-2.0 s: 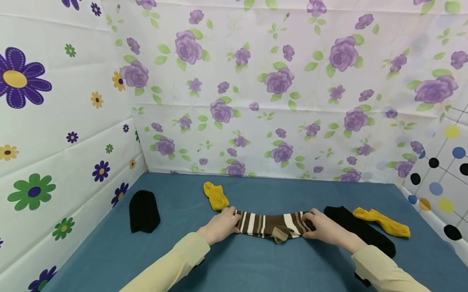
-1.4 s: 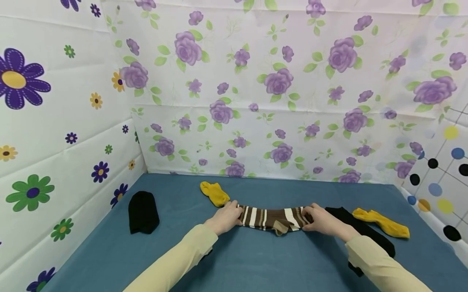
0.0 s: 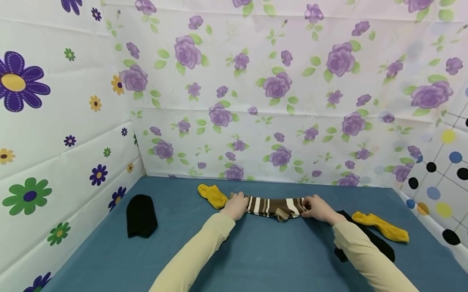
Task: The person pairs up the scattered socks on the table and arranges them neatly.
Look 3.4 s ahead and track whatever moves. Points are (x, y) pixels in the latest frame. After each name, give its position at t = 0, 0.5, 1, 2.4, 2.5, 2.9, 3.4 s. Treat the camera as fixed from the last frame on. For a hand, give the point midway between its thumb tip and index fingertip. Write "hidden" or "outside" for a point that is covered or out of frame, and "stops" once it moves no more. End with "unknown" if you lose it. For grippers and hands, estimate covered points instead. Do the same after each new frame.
pair of brown striped socks: (276, 207) (270, 202) (267, 198) (264, 195) stops
yellow sock: (213, 195) (209, 193) (207, 191) stops
left hand: (244, 204) (240, 199) (237, 196) (234, 196) (233, 197) (230, 200) (228, 200)
right hand: (297, 208) (292, 203) (288, 199) (286, 197) (285, 197) unknown

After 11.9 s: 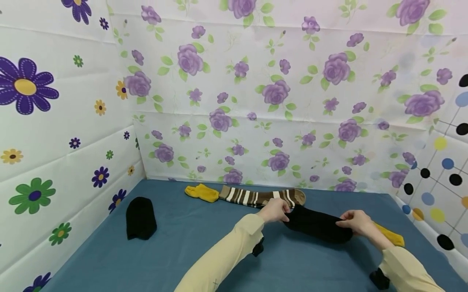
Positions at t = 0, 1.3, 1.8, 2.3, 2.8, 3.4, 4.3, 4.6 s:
black ankle sock: (318, 225) (292, 214) (281, 211) (272, 210) (267, 211) (264, 216) (263, 221) (264, 224)
left hand: (285, 215) (260, 205) (250, 203) (242, 204) (238, 207) (235, 211) (235, 215) (235, 218)
right hand: (333, 220) (307, 210) (297, 205) (289, 203) (284, 204) (280, 206) (278, 213) (279, 215)

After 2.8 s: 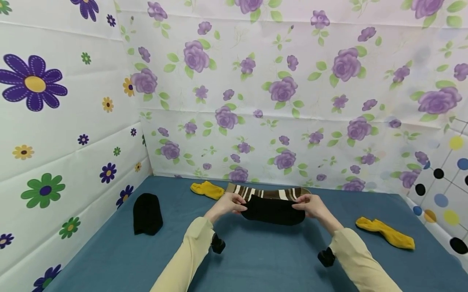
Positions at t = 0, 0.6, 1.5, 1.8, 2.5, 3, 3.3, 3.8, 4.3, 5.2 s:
black ankle sock: (273, 210) (269, 214) (267, 219) (268, 221) (266, 228) stops
left hand: (243, 205) (241, 209) (240, 213) (240, 216) (238, 221) (234, 214) (227, 210) (210, 204) (189, 202) (152, 206)
right hand: (290, 203) (286, 205) (284, 212) (285, 214) (285, 219) (286, 217) (287, 216) (286, 212) (277, 205) (255, 208)

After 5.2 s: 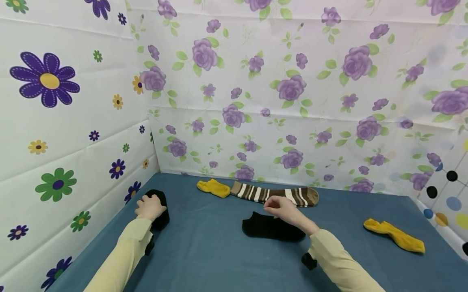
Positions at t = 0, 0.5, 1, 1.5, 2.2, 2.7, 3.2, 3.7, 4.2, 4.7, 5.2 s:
black ankle sock: (156, 209) (156, 210) (162, 210) (171, 209) (175, 210) (178, 212) (178, 212) (184, 213) (191, 216) (196, 219) (195, 219)
left hand: (159, 202) (159, 206) (164, 207) (173, 208) (178, 210) (183, 213) (183, 209) (188, 212) (194, 217) (198, 216) (186, 217)
right hand: (261, 207) (252, 209) (250, 208) (243, 213) (230, 216) (224, 215) (218, 215) (215, 214) (211, 216) (212, 215) (206, 216)

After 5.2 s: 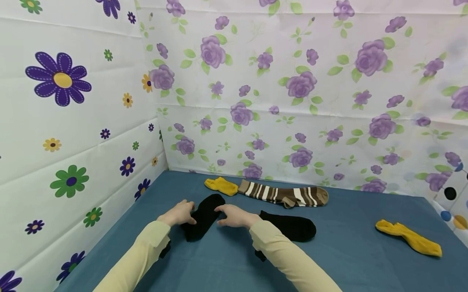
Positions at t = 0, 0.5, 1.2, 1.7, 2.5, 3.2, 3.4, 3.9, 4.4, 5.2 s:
black ankle sock: (203, 217) (206, 219) (207, 219) (206, 219) (204, 219) (203, 215) (203, 215) (207, 212) (215, 209) (226, 205)
left hand: (194, 214) (195, 216) (185, 219) (186, 219) (190, 209) (189, 203) (189, 203) (194, 200) (202, 196) (211, 193)
right hand: (214, 214) (218, 219) (224, 202) (222, 201) (224, 204) (225, 204) (225, 204) (230, 202) (236, 199) (247, 197)

